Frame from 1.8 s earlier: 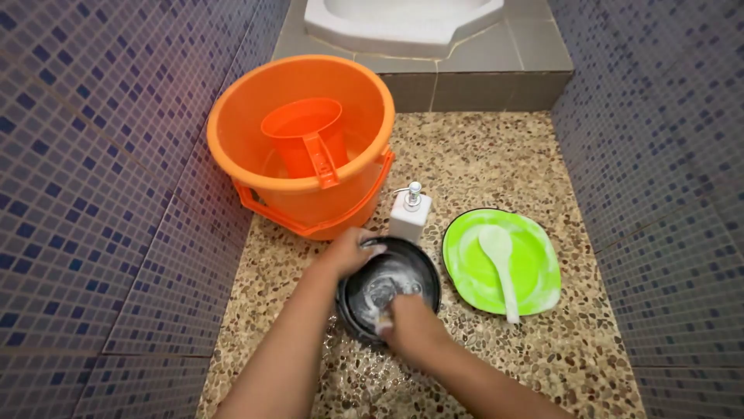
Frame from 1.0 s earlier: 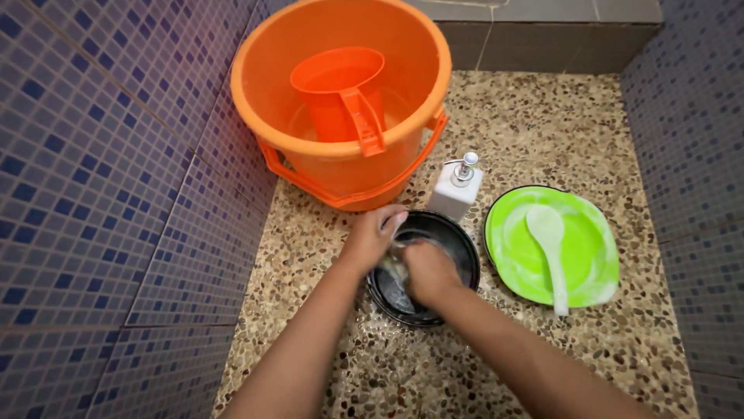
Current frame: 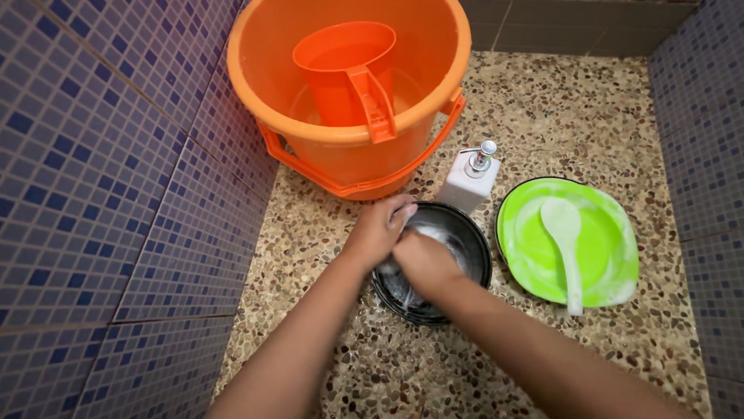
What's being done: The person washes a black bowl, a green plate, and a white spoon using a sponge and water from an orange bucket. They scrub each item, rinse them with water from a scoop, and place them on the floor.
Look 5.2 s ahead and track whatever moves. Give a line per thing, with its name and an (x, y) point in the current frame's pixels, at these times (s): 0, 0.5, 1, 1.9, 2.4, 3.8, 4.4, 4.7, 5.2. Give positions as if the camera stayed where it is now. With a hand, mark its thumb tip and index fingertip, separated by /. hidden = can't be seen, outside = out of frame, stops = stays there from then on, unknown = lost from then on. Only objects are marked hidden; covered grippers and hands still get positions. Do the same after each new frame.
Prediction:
green and yellow sponge: (409, 246) (413, 243) (409, 290) (417, 298) hidden hidden (419, 236) stops
right hand: (400, 254)/(399, 261) (430, 242)/(429, 249) (423, 282)/(425, 285) (420, 291)/(428, 286) (402, 253)/(404, 257) (428, 249)/(422, 247) (426, 282)/(426, 272) (422, 296)/(423, 281) (418, 290)/(420, 282)

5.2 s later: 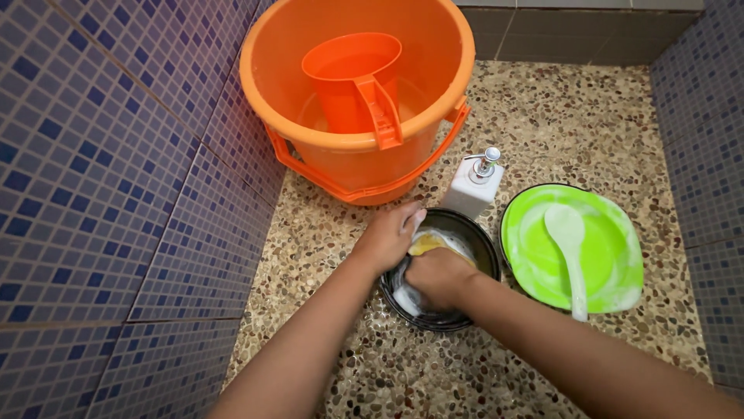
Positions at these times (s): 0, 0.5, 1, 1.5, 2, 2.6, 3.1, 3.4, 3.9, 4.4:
green and yellow sponge: (427, 246) (428, 245) (420, 245) (435, 308) (402, 288) (400, 284) (398, 280) (420, 241) hidden hidden
right hand: (423, 294)/(425, 286) (423, 298)/(424, 286) (437, 255)/(433, 241) (430, 286)/(432, 293) (407, 272)/(410, 280) (439, 288)/(439, 294) (404, 265)/(406, 274) (433, 254)/(431, 255) (420, 300)/(428, 298) (435, 253)/(434, 263)

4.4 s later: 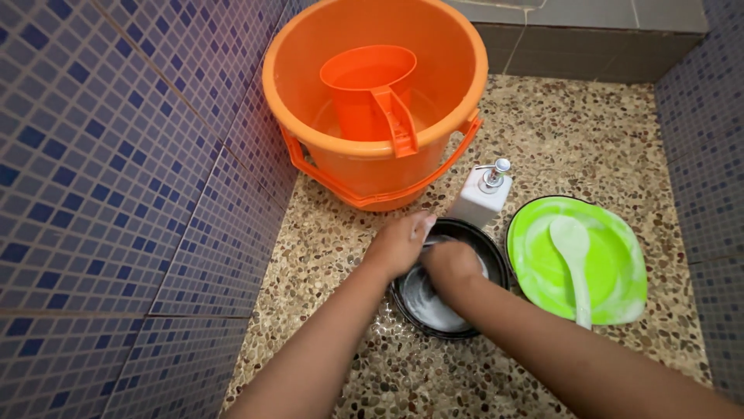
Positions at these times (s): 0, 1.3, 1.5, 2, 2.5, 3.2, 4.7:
green and yellow sponge: hidden hidden (411, 284) (425, 274) (412, 300) hidden (411, 283)
right hand: (440, 261)/(439, 271) (442, 255)/(442, 258) (423, 272)/(422, 275) (432, 265)/(434, 271) (414, 289)/(419, 296) (419, 262)/(421, 270) (423, 261)/(410, 257)

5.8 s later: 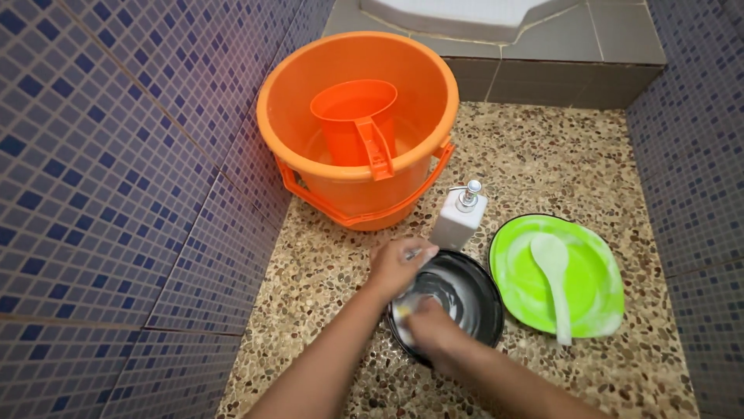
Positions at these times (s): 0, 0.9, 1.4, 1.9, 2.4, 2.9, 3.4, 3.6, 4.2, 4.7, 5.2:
black bowl with silver outside: (445, 307) (443, 327) (450, 323) (446, 326) (451, 325) (426, 312) (398, 332) (386, 315) (409, 254) (418, 259) (394, 292)
green and yellow sponge: (406, 312) (409, 324) (428, 304) (449, 282) (538, 229) (508, 247) (411, 277) (381, 298) (473, 283) (381, 258) (454, 250)
left hand: (434, 251)/(434, 248) (444, 247)/(438, 269) (441, 250)/(431, 280) (423, 230)/(423, 235) (377, 387)/(380, 377) (415, 262)/(417, 286) (378, 246)/(395, 262) (362, 240)/(383, 261) (324, 247)/(352, 249) (331, 257)/(364, 261) (349, 236)/(375, 249)
right hand: (404, 324)/(397, 312) (429, 361)/(424, 361) (444, 333)/(439, 330) (461, 288)/(444, 273) (574, 215)/(551, 206) (551, 203)/(511, 212) (403, 284)/(408, 258) (373, 330)/(374, 290) (488, 270)/(463, 249) (376, 300)/(368, 280) (458, 271)/(472, 231)

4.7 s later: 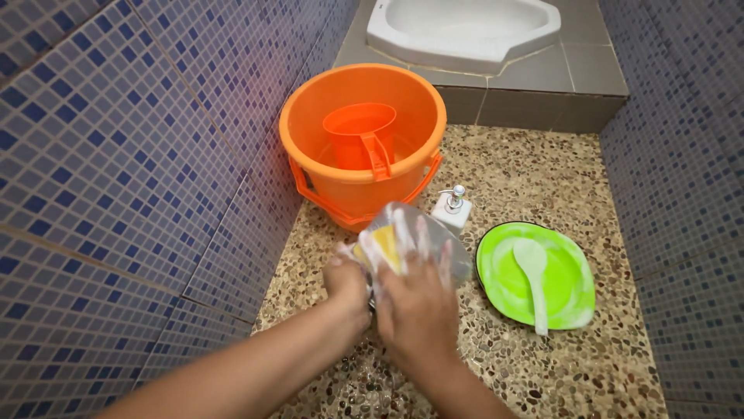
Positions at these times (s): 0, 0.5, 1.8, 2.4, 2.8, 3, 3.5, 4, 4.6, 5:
black bowl with silver outside: (416, 256) (395, 285) (407, 297) (368, 245) (328, 267) (318, 254) (323, 257) (325, 259) (324, 263) (321, 267)
green and yellow sponge: (385, 248) (446, 245) hidden (398, 313) (391, 331) (389, 338) (382, 342) (394, 334) (411, 314) (457, 303)
left hand: (341, 252)/(369, 256) (357, 235)/(379, 247) (368, 233)/(374, 252) (335, 204)/(332, 213) (356, 247)/(335, 238) (343, 276)/(353, 254) (334, 299)/(350, 295) (330, 297)/(343, 293) (335, 304)/(346, 297) (343, 307)/(343, 307)
right hand: (381, 282)/(374, 267) (449, 261)/(462, 230) (441, 255)/(429, 248) (410, 306)/(393, 297) (400, 320)/(372, 318) (397, 326)/(366, 325) (392, 334)/(380, 333) (400, 325)/(393, 320) (418, 309)/(403, 297) (468, 284)/(453, 284)

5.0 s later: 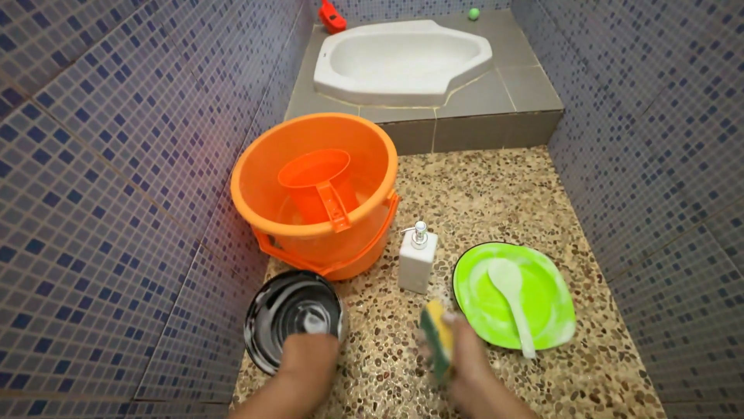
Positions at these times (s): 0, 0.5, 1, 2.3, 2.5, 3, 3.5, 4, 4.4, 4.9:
black bowl with silver outside: (295, 322) (293, 321) (331, 342) (333, 313) stops
green and yellow sponge: (437, 340) (480, 299) (477, 307) (418, 325) stops
orange water scoop: (317, 186) (317, 186) (317, 186) (317, 186) (317, 186) (329, 179) (324, 192) (303, 192) (333, 190) (296, 178)
left hand: (324, 361)/(325, 361) (332, 348)/(334, 329) (355, 381)/(372, 352) (288, 242)/(273, 266) (267, 203)/(258, 214) (258, 199)/(251, 209) (259, 198)/(254, 207) (264, 196)/(264, 186) (265, 197)/(264, 187) (267, 185)/(260, 176)
right hand: (446, 316)/(432, 318) (489, 274)/(477, 278) (476, 288)/(473, 291) (349, 122)/(350, 115) (306, 175)/(316, 160) (314, 207)/(350, 190) (349, 205)/(349, 184) (318, 191)/(352, 174) (355, 210)/(360, 202) (325, 179)/(332, 189)

